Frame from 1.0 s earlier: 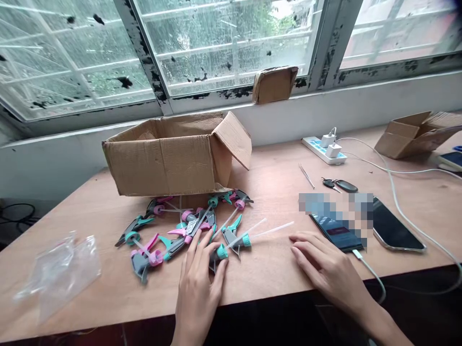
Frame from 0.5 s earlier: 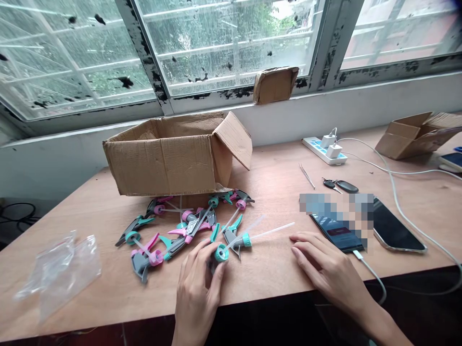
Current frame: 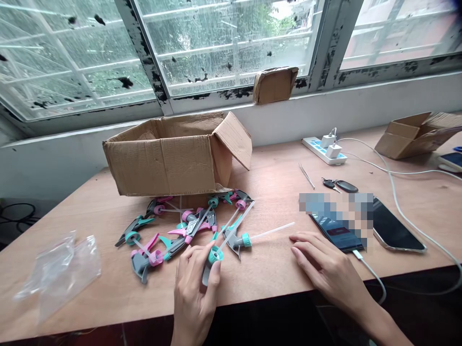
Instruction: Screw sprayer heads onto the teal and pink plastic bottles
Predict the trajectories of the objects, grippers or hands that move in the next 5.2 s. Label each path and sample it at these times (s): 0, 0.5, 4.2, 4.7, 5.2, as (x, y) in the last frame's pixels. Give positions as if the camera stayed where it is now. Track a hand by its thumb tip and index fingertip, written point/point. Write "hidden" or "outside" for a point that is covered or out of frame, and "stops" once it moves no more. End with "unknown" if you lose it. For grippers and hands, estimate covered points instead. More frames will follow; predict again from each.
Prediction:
teal and grey sprayer head: (210, 265) (186, 274) hidden (192, 259) (192, 263)
teal plastic bottle: hidden hidden hidden (310, 212) (302, 221)
left hand: (214, 262)/(217, 244) (193, 261)/(193, 251) unknown

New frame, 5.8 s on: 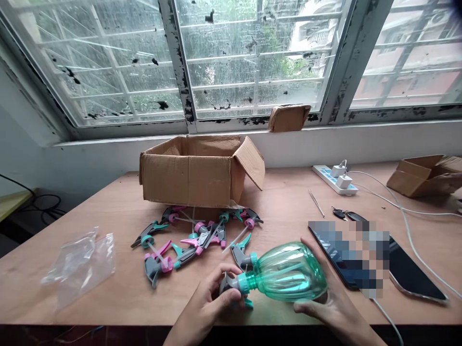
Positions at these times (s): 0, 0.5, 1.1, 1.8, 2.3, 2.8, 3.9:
teal and grey sprayer head: (232, 286) (222, 277) (225, 286) (219, 281) stops
teal plastic bottle: (290, 273) (277, 279) (285, 282) (280, 288) (281, 283) (280, 288) (278, 279)
left hand: (240, 285)/(242, 277) (227, 268)/(230, 268) (238, 287)/(236, 281) (233, 279)/(232, 273) (231, 276)/(230, 274) (233, 275)/(229, 276) (231, 271)/(229, 272)
right hand: (293, 299)/(297, 242) (293, 303)/(292, 250) (310, 305)/(295, 247) (298, 311)/(296, 264) (299, 310)/(293, 255) (297, 319)/(295, 261) (294, 304)/(286, 249)

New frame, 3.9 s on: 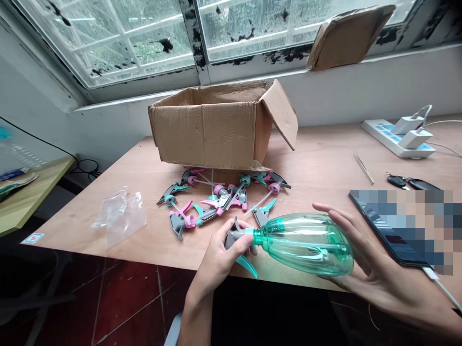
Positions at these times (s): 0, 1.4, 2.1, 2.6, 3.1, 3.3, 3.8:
teal and grey sprayer head: (238, 239) (238, 238) (241, 239) (238, 241) (235, 238) (237, 240) (246, 229)
teal plastic bottle: (308, 244) (309, 252) (309, 250) (310, 252) (306, 246) (311, 251) (329, 258)
left hand: (252, 233)/(249, 233) (255, 237)/(250, 233) (258, 238)/(252, 233) (258, 240)/(253, 236) (255, 235)/(251, 232) (256, 237)/(252, 233) (273, 233)/(263, 226)
right hand: (324, 269)/(323, 216) (327, 288)/(322, 217) (357, 298)/(323, 219) (361, 299)/(316, 223) (330, 287)/(320, 217) (326, 287)/(325, 217) (344, 298)/(360, 233)

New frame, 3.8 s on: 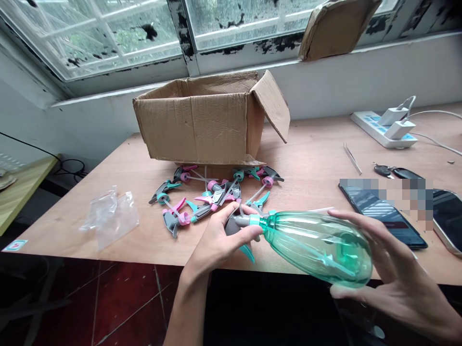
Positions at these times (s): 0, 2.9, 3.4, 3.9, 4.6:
teal and grey sprayer head: (239, 224) (218, 213) (240, 222) (244, 225) (247, 219)
teal plastic bottle: (319, 247) (316, 229) (344, 239) (357, 244) (320, 217)
left hand: (266, 227)/(256, 220) (259, 223)/(242, 204) (284, 241)/(262, 213) (289, 242)/(266, 220) (283, 232)/(267, 215)
right hand: (333, 283)/(348, 222) (333, 287)/(347, 193) (417, 287)/(387, 211) (347, 261)/(340, 200) (348, 198)/(328, 185)

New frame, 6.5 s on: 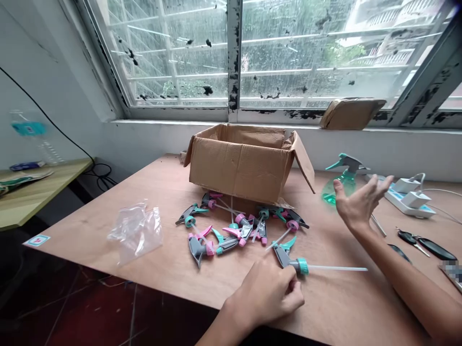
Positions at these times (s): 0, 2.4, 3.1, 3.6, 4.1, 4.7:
pink plastic bottle: hidden hidden (385, 274) (401, 265) (428, 275) (366, 270)
pink and grey sprayer head: (245, 231) (245, 231) (243, 209) (256, 241) (266, 245) (289, 269)
left hand: (294, 287)/(291, 292) (291, 272)/(293, 284) (239, 222)/(241, 208) (252, 243)/(248, 251) (265, 244)/(256, 260) (284, 267)/(280, 264)

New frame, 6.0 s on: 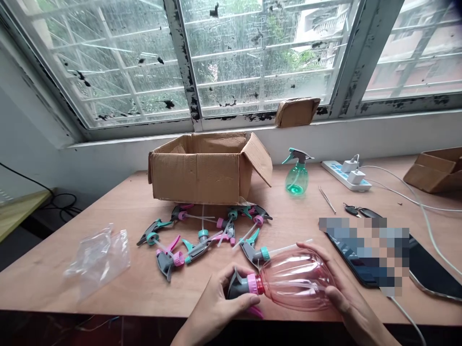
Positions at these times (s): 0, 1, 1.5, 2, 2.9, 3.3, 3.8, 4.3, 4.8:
pink plastic bottle: (296, 280) (296, 294) hidden hidden (299, 299) (295, 292) (301, 301) (299, 295) (301, 300)
pink and grey sprayer head: (240, 286) (235, 291) (237, 297) (233, 292) (235, 298) (234, 292) (236, 295) (235, 291) (234, 291)
left hand: (261, 295)/(253, 284) (256, 305)/(250, 286) (260, 313)/(251, 294) (256, 303)/(248, 290) (258, 311)/(251, 296) (259, 302)/(249, 293) (260, 305)/(251, 295) (256, 297)/(249, 294) (256, 299)/(250, 294)
right hand: (324, 283)/(304, 247) (322, 306)/(303, 261) unknown

